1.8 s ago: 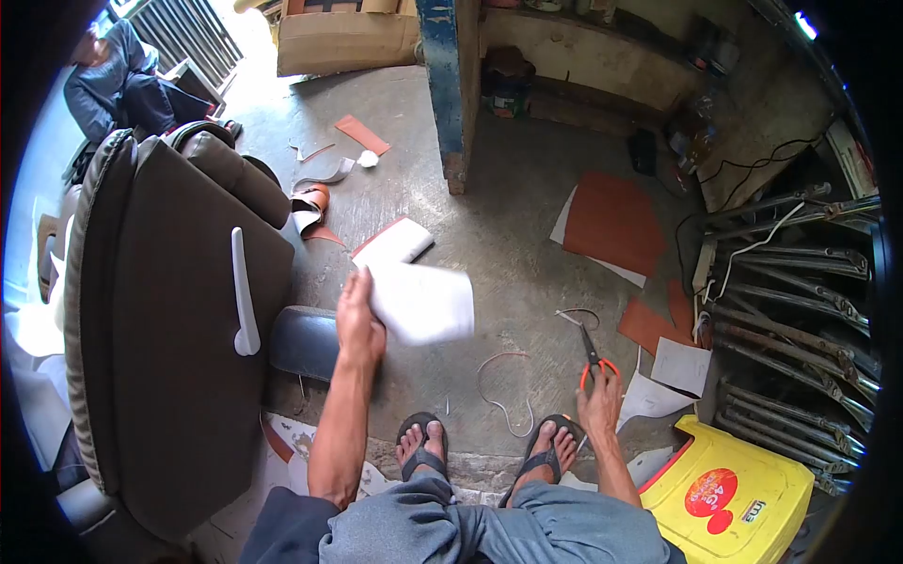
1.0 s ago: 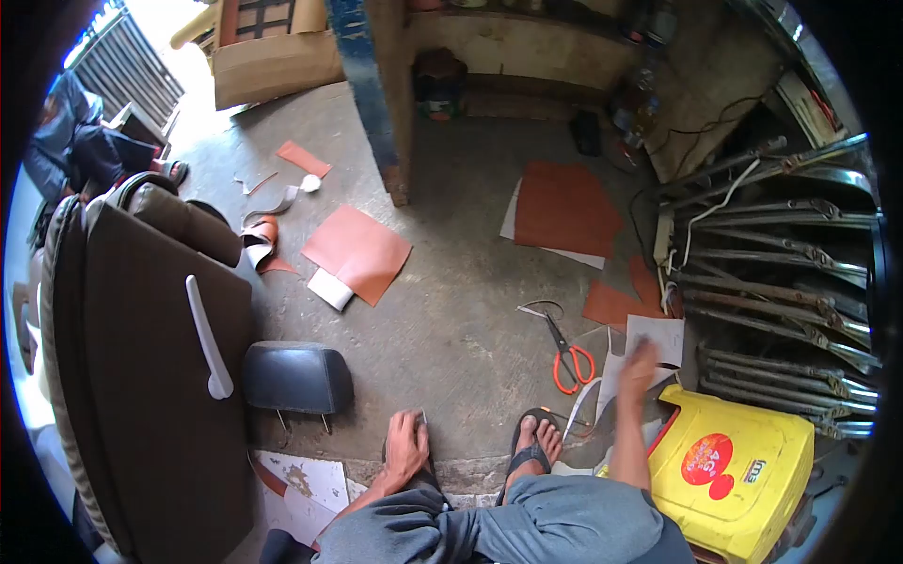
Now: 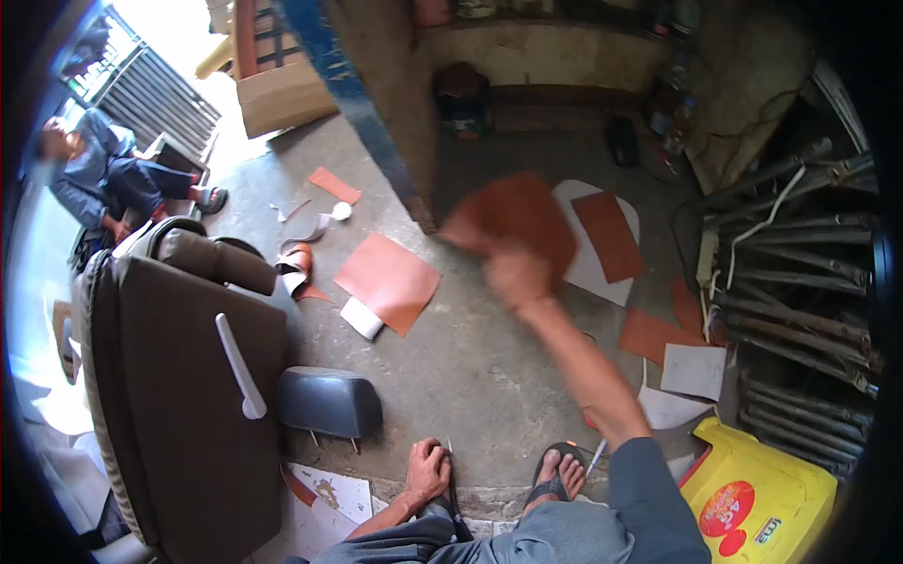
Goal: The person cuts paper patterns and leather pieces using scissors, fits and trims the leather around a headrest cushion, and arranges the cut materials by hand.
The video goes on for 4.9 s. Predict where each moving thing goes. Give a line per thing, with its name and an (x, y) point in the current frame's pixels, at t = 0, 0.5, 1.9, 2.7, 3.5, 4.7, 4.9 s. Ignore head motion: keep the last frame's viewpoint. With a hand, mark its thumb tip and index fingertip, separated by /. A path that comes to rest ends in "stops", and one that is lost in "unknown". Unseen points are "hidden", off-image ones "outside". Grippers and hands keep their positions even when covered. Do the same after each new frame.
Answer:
dark headrest cushion with metal prongs: (327, 403) (327, 403) (328, 397) (412, 403) (422, 373) stops
narrow rectangular brown leather piece: (608, 235) (608, 228) (492, 412) (369, 459) (400, 430) stops
large rounded brown leather panel: (514, 226) (449, 283) stops
left hand: (447, 459)/(446, 452) (436, 439)/(437, 431) (369, 418)/(318, 411) (388, 425)/(391, 409) (408, 422)/(398, 400) (391, 415)/(399, 400) (394, 417)/(398, 401)
right hand: (500, 260)/(499, 248) (599, 272)/(613, 255) (524, 405)/(536, 394) (432, 386)/(437, 361) (470, 385)/(503, 347) (475, 369)/(484, 349) (474, 371)/(484, 351)

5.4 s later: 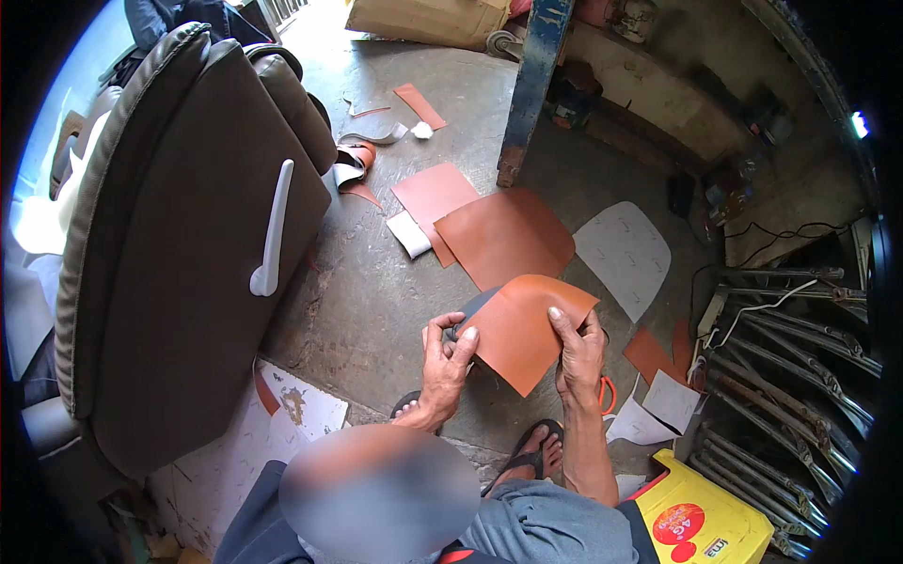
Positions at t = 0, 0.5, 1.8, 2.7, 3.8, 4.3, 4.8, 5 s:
dark headrest cushion with metal prongs: (476, 309) (475, 308) (477, 313) (468, 370) hidden (509, 361) (515, 359) (517, 364)
narrow rectangular brown leather piece: (523, 330) (520, 328) (520, 329) (508, 322) (527, 320) (497, 305) (499, 312) (495, 321)
left hand: (470, 332)/(462, 319) (470, 330)/(462, 317) (462, 332)/(470, 319) (446, 326)/(460, 317) (527, 340)/(543, 329) (500, 308)/(503, 288) (511, 320)/(501, 286) (505, 337)/(498, 290)
right hand: (556, 311)/(563, 299) (549, 312)/(561, 298) (549, 308)/(555, 299) (548, 304)/(545, 303) (542, 309)/(545, 301) (534, 333)/(523, 325) (527, 336)/(526, 330) (523, 340)/(522, 334)

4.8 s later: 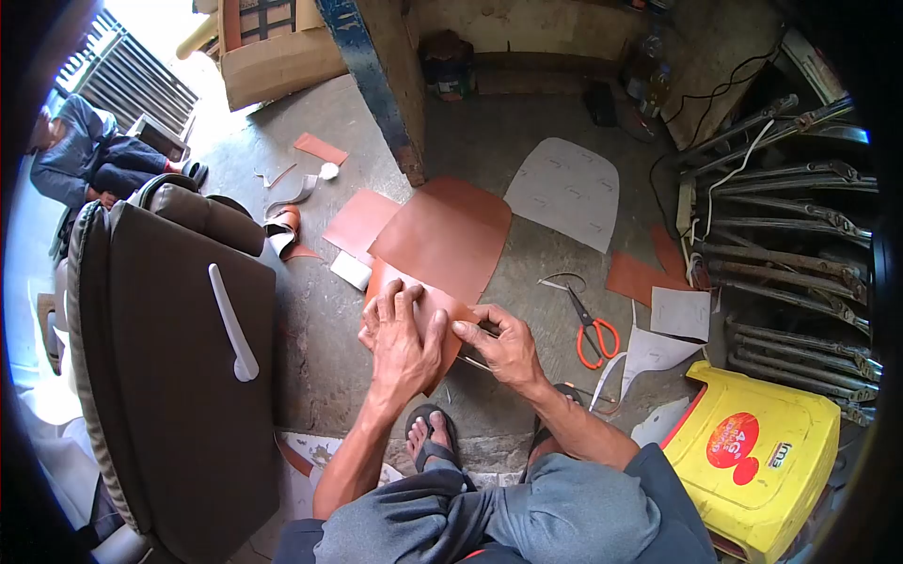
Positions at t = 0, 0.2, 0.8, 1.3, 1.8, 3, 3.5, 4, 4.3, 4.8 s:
orange-handled scissors: (588, 324) (588, 324) (588, 324) (588, 324) (588, 324) (517, 366) (484, 370) (506, 276) (479, 291) (468, 299)
dark headrest cushion with metal prongs: (459, 352) (462, 356) (465, 351) (467, 352) (464, 354) (483, 331) (484, 329) hidden hidden hidden
narrow rectangular brown leather piece: (423, 316) (423, 325) (431, 322) (434, 320) (430, 320) (449, 299) (448, 294) (441, 286) (423, 309) (409, 317)
left hand: (437, 318)/(416, 290) (437, 337)/(412, 296) (437, 323)/(419, 283) (442, 333)/(420, 281) (448, 346)/(422, 283) (467, 310)/(425, 266) (470, 302)/(432, 263) (458, 289)/(420, 257) (425, 310)/(400, 280) (432, 359)/(437, 338)
right hand: (458, 327)/(461, 319) (456, 332)/(459, 324) (457, 324)/(465, 318) (461, 328)/(465, 320) (457, 328)/(462, 317) (507, 383)/(505, 373) (465, 382)/(475, 380) (472, 293)/(492, 290) (450, 310)/(474, 299) (445, 324)/(467, 310)

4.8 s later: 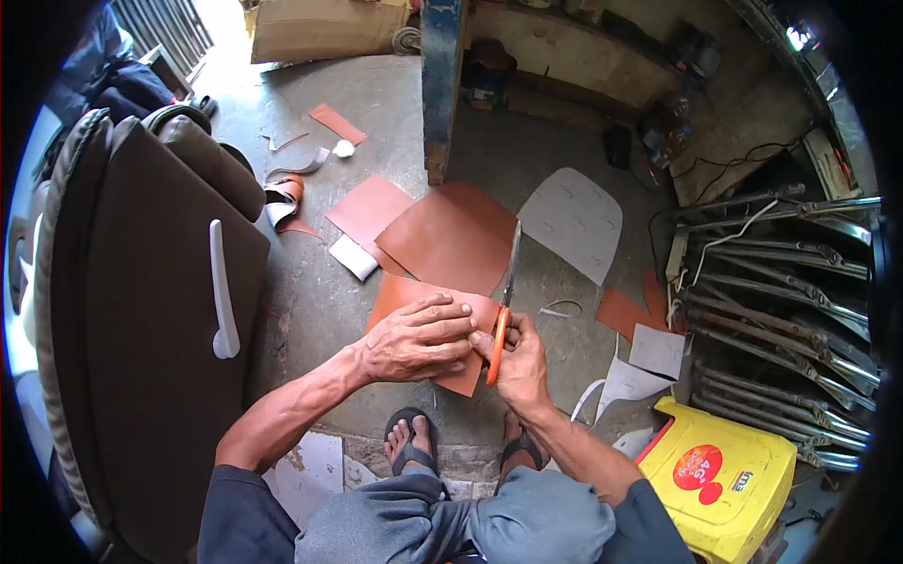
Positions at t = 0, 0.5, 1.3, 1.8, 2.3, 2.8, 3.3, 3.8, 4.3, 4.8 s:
orange-handled scissors: (504, 310) (530, 350) (494, 375) (486, 388) (482, 389) (489, 388) (492, 392) (520, 385) (511, 366) (497, 360)
dark headrest cushion with metal prongs: hidden (498, 336) (490, 338) (490, 339) (497, 340) (495, 345) (452, 311) (437, 318) (430, 323) (427, 326)
narrow rectangular brown leather piece: (437, 319) (451, 307) (442, 322) (442, 319) (444, 315) (441, 326) (430, 329) (410, 334) (403, 339) (400, 346)
left hand: (457, 364)/(468, 344) (466, 345)/(484, 329) (446, 365)/(469, 352) (450, 364)/(472, 348) (452, 364)/(475, 346) (445, 372)/(467, 358) (442, 375)/(464, 367) (439, 381)/(461, 377) (439, 392)/(456, 385) (436, 394)/(455, 391)
right hand: (475, 331)/(493, 320) (512, 364)/(515, 369) (466, 408)/(473, 394) (457, 418)/(470, 403) (457, 418)/(458, 408) (473, 416)/(468, 408) (478, 427)/(478, 412) (516, 417)/(521, 396) (523, 400)/(529, 375) (507, 392)/(513, 363)

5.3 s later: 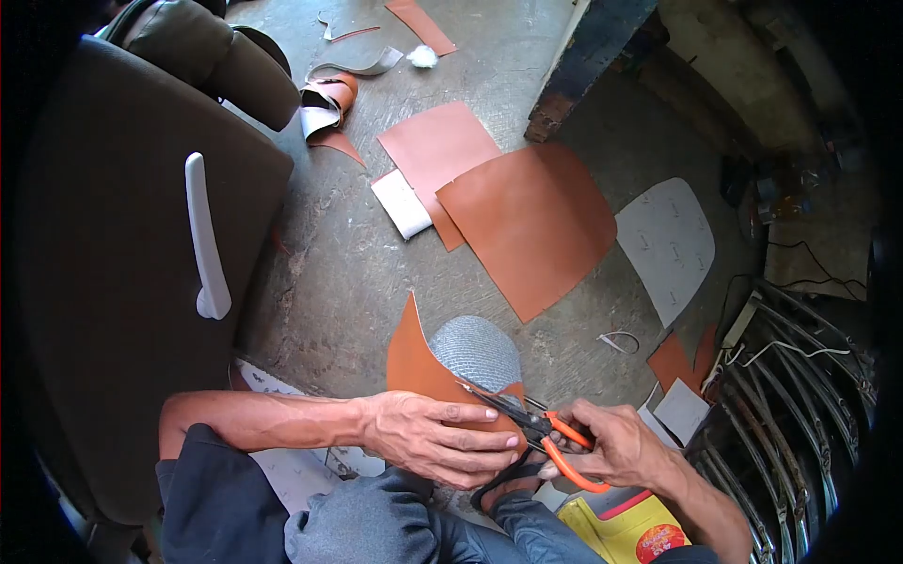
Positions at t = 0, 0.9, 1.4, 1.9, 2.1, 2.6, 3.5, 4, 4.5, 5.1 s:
orange-handled scissors: (542, 429) (536, 408) (525, 401) (590, 380) (594, 390) (615, 401) stops
dark headrest cushion with metal prongs: (480, 361) (475, 361) (472, 360) (475, 373) (481, 367) (528, 377) (575, 407) (575, 394) stops
narrow rectangular brown leather piece: (436, 381) (429, 384) (429, 381) (426, 380) (431, 374) (477, 362) (525, 395) stops
small curved leather offcut: (514, 393) (514, 393) (514, 393) (475, 311) hidden hidden hidden hidden hidden hidden
right hand: (542, 477)/(567, 430) (547, 452)/(575, 409) (536, 449)/(571, 404) (582, 416)/(604, 391) (588, 408)/(603, 389) (514, 393)/(533, 374) (539, 447)/(547, 435) (564, 434)/(562, 409) (554, 430)/(552, 415) (557, 422)/(556, 412)

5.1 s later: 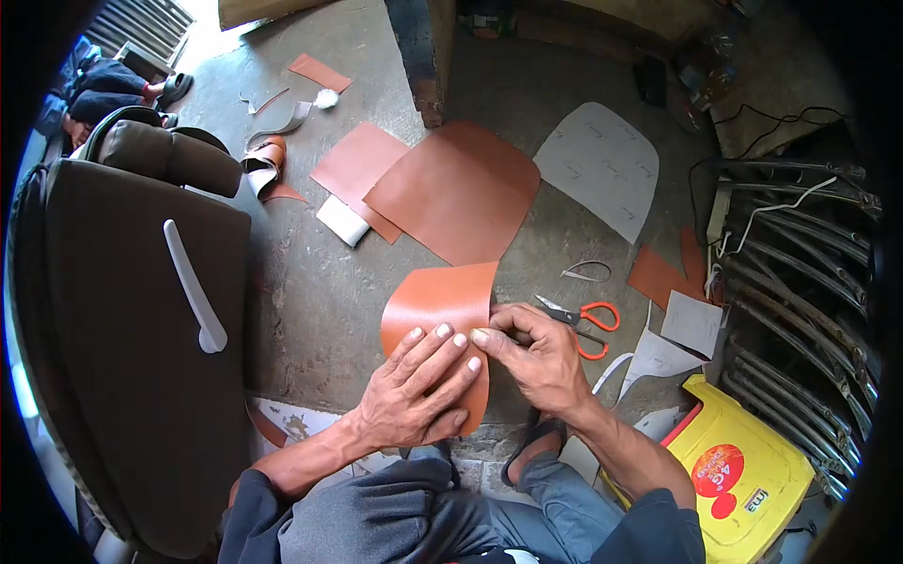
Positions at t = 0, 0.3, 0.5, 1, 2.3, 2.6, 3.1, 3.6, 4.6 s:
orange-handled scissors: (580, 320) (580, 320) (580, 320) (575, 319) (521, 449) (518, 432) (518, 416) (537, 404) (524, 374)
narrow rectangular brown leather piece: (440, 321) (437, 314) (440, 311) (448, 333) (456, 322) (462, 337) (460, 332) (457, 334) hidden
left hand: (463, 410)/(474, 362) (462, 396)/(466, 340) (469, 394)/(467, 332) (470, 419)/(477, 371) (473, 419)/(481, 369) (481, 427)/(488, 384) (478, 430)/(486, 385) (472, 431)/(483, 388) unknown
right hand: (481, 338)/(485, 333) (489, 355)/(495, 348) (482, 382)/(489, 376) (563, 341)/(568, 322) (509, 476)/(525, 446) (503, 455)/(521, 427) (509, 442)/(518, 410) (536, 433)/(543, 406) (538, 408)/(553, 371)

